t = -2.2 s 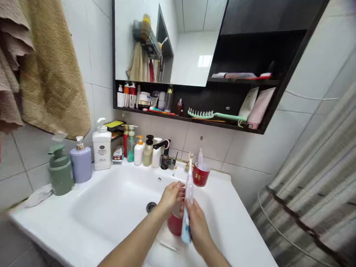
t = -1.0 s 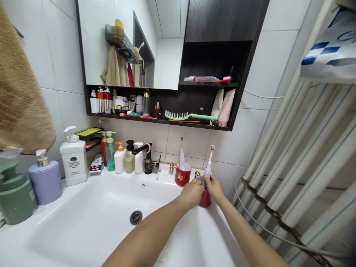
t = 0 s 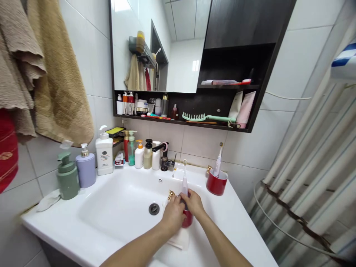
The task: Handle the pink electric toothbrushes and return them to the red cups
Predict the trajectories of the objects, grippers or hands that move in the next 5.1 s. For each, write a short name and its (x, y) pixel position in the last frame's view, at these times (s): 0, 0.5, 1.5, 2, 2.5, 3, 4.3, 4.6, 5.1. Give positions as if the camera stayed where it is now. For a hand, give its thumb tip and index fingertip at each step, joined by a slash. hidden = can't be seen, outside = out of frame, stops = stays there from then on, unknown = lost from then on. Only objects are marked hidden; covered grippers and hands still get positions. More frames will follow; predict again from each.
red cup with gold bear handle: (186, 215) (185, 208) stops
pink and blue electric toothbrush: (184, 191) (194, 206) (183, 220) (185, 222) (186, 214) (183, 203) (187, 217) stops
white toothbrush head with yellow bristles: (185, 168) (186, 165) (168, 179) (167, 180) (157, 167) hidden (183, 173) stops
left hand: (184, 216)/(187, 211) (180, 192)/(183, 191) (173, 182)/(174, 187) (171, 182)/(173, 186) (165, 171)/(167, 175) unknown
right hand: (182, 193)/(182, 195) (190, 199)/(187, 200) (179, 205)/(177, 216) (178, 208)/(179, 217) (184, 211)/(183, 219) (181, 206)/(178, 203) (183, 209)/(180, 215) (184, 207)/(181, 213) (184, 209)/(180, 209)

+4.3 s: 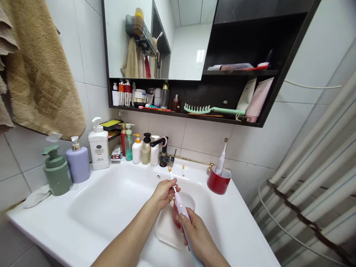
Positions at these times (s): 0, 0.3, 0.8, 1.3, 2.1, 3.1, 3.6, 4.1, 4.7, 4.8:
red cup with gold bear handle: (185, 206) (185, 206) (185, 206) (185, 206) (186, 215) (203, 172) stops
pink and blue electric toothbrush: (185, 221) (187, 221) (187, 218) (186, 219) (186, 192) (205, 158) stops
white toothbrush head with tan bristles: (171, 174) (174, 176) (174, 173) (176, 172) (190, 164) (211, 140) stops
left hand: (177, 179)/(174, 183) (181, 181)/(178, 187) (180, 179)/(182, 187) (181, 180)/(183, 187) (182, 217)/(185, 215) (202, 173)/(203, 168) (208, 180)/(193, 152) (186, 154)/(198, 178) (186, 204)/(181, 213) (184, 205)/(179, 211)
right hand: (181, 211)/(178, 217) (182, 209)/(179, 215) (182, 211)/(177, 210) (180, 208)/(180, 215) (183, 186)/(184, 193) (208, 202)/(205, 192) (209, 181)/(223, 162) (226, 168)/(216, 184) unknown

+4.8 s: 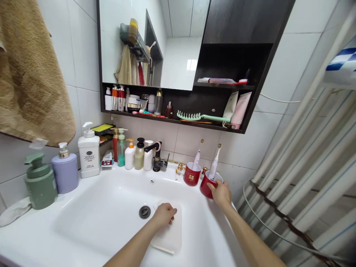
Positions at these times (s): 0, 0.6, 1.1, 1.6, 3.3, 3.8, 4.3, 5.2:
red cup with gold bear handle: (209, 186) (177, 224) (170, 218) stops
pink and blue electric toothbrush: (213, 170) (192, 201) (167, 194) (178, 214) (177, 207) (182, 203) (182, 210) (182, 252)
white toothbrush head with yellow bristles: (218, 151) (205, 182) (151, 157) (168, 171) (169, 171) hidden hidden hidden
white toothbrush head with yellow bristles: (176, 175) (176, 175) (176, 175) (176, 175) (176, 175) (175, 175) (173, 174) (164, 176)
left hand: (178, 209)/(174, 215) (194, 198)/(195, 193) (163, 171)/(161, 172) (169, 180)/(171, 182) (170, 173)/(168, 174) (178, 173)/(176, 174) (170, 178)/(170, 180) (170, 184)/(171, 188)
right hand: (209, 183)/(211, 186) (180, 220)/(177, 214) (177, 215)/(178, 208) (176, 209)/(173, 212) (176, 211)/(171, 213) (178, 210)/(173, 208) (179, 211)/(174, 214) (181, 233)/(175, 242)

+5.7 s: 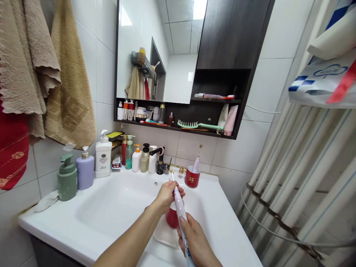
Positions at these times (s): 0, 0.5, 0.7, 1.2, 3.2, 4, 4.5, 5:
red cup with gold bear handle: (173, 216) (173, 216) (173, 216) (177, 214) (210, 185) stops
red cup with gold bear handle: (192, 177) (192, 177) (192, 177) (192, 177) hidden (177, 212) stops
pink and blue electric toothbrush: (183, 222) (184, 225) (182, 223) (180, 190) (210, 170) stops
pink and blue electric toothbrush: (196, 165) (196, 165) (196, 165) (196, 165) (182, 194) (173, 209) (174, 220) (173, 222)
white toothbrush head with yellow bristles: (172, 174) (173, 174) (172, 172) (187, 166) (212, 154) stops
white toothbrush head with tan bristles: (200, 150) (200, 150) (200, 150) (200, 150) (184, 170) (161, 180) (159, 181) (159, 182)
left hand: (175, 182)/(177, 185) (177, 181)/(178, 185) (177, 178)/(179, 182) (174, 217)/(178, 210) unknown
right hand: (180, 213)/(179, 221) (183, 210)/(177, 218) (181, 207)/(177, 214) (177, 187)/(178, 189) (180, 191)/(179, 193) (173, 214)/(170, 211) (171, 214)/(167, 215) (170, 215)/(166, 216)

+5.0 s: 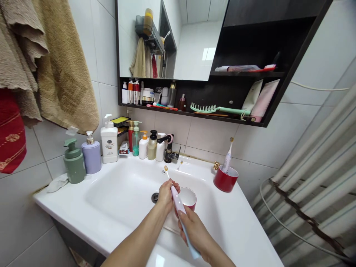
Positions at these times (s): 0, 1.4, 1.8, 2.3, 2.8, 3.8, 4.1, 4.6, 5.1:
red cup with gold bear handle: (186, 202) (186, 202) (186, 202) (186, 202) (186, 202) (186, 202) (186, 202) (185, 209) (201, 180)
pink and blue electric toothbrush: (182, 217) (190, 197) (189, 210) (188, 211) (190, 211) (189, 209) (191, 206) (187, 186) (202, 163)
white toothbrush head with yellow bristles: (180, 165) (178, 165) (176, 166) (176, 166) (177, 168) (181, 166) (187, 162) (193, 159) (205, 141)
white toothbrush head with tan bristles: (167, 173) (183, 166) stops
left hand: (172, 179)/(172, 183) (176, 169)/(175, 169) (179, 171)/(177, 173) (180, 171)/(179, 174) (183, 174)/(183, 176) (186, 172)/(185, 176) (187, 173)/(189, 176) (179, 209)/(184, 206) (196, 179)/(200, 179)
right hand: (179, 210)/(174, 210) (189, 203)/(184, 196) (186, 205)/(181, 203) (184, 204)/(182, 210) (186, 203)/(183, 208) (187, 200)/(185, 208) (190, 194)/(187, 201) (185, 182)/(186, 188) (205, 169)/(208, 166)

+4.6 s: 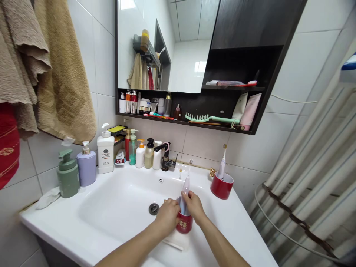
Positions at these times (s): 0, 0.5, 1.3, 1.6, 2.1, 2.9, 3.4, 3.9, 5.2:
red cup with gold bear handle: (221, 185) (221, 185) (221, 185) (221, 185) (219, 194) (215, 210) (184, 214) (181, 208) (181, 208)
red cup with gold bear handle: (184, 220) (198, 188) (201, 175) stops
pink and blue electric toothbrush: (222, 169) (222, 169) (222, 169) (222, 169) (220, 178) (218, 189) (179, 190) (186, 208) (181, 211)
pink and blue electric toothbrush: (185, 195) (199, 171) (202, 160) stops
white toothbrush head with yellow bristles: (190, 167) (200, 149) (203, 145) stops
white toothbrush head with yellow bristles: (225, 151) (225, 151) (225, 151) (225, 151) (225, 151) (221, 162) (171, 153) (176, 168) (167, 177)
left hand: (178, 219)/(182, 216) (194, 187)/(197, 187) (195, 171)/(196, 164) (209, 163)/(195, 140) (196, 152)/(207, 178) (199, 189)/(199, 189) (180, 172)/(178, 170) (185, 181)/(182, 184) (172, 181)/(173, 182)
right hand: (183, 191)/(184, 197) (201, 177)/(204, 173) (206, 176)/(210, 168) (215, 166)/(231, 148) (227, 163)/(220, 182) (216, 210)/(217, 209) (185, 216)/(185, 217) (186, 210)/(184, 202) (179, 211)/(179, 217)

